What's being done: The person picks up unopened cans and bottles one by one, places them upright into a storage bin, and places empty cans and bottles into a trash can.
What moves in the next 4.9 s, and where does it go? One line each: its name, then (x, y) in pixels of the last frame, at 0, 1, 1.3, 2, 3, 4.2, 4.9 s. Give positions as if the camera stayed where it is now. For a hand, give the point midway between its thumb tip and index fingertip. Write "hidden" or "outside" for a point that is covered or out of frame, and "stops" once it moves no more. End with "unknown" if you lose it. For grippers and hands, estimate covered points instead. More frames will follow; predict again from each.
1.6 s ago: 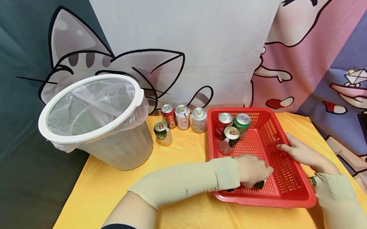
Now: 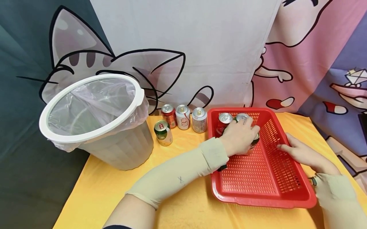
green and gold can: (163, 133) (163, 133) (163, 133) hidden (174, 129) (189, 126) (212, 134)
left hand: (254, 140) (204, 127) (187, 125) (170, 125) (175, 129) (194, 125) (219, 133)

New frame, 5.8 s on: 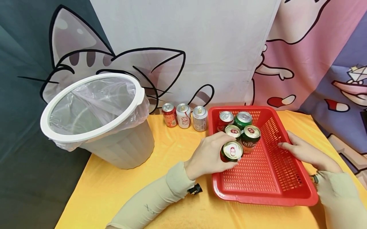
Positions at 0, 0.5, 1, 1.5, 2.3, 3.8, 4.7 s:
left hand: (237, 153) (235, 154) (235, 152) (235, 151) (231, 146) (182, 112) (170, 110)

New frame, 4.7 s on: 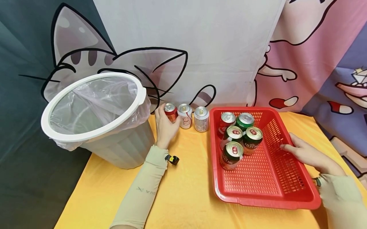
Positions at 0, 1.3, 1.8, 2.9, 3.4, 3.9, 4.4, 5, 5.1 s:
red soda can: (171, 113) (171, 112) (170, 113) (177, 121) (192, 125) (221, 136) (258, 151) (261, 159) (259, 159)
left hand: (171, 110) (169, 110) (169, 111) (177, 119) (193, 124) (225, 135) (263, 152) (264, 160) (263, 159)

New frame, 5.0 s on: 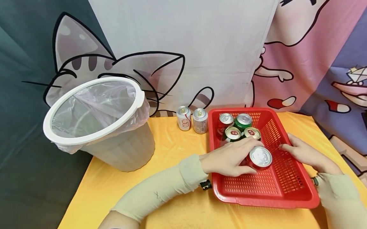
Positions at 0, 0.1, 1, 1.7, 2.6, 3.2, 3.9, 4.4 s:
red soda can: (259, 159) (257, 158) (255, 157) (254, 155) (250, 157) stops
left hand: (262, 159) (260, 159) (253, 157) (254, 156) (237, 144) (201, 118) (182, 113) (182, 115)

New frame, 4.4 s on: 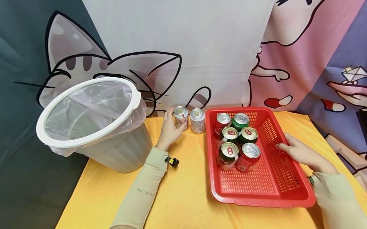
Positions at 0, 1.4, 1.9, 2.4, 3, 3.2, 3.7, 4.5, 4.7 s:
white can with red lettering: (181, 117) (181, 117) (179, 118) (182, 123) (191, 135) (197, 141) (217, 164) (226, 171) (227, 173)
left hand: (179, 115) (180, 114) (178, 114) (181, 120) (191, 133) (197, 140) (217, 164) (228, 171) (229, 173)

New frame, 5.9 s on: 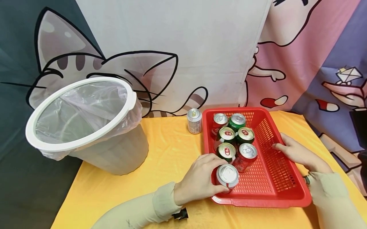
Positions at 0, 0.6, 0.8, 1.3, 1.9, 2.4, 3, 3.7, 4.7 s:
left hand: (229, 179) (229, 177) (228, 177) (226, 172) (201, 130) (192, 117) (195, 116) (194, 118) (195, 115)

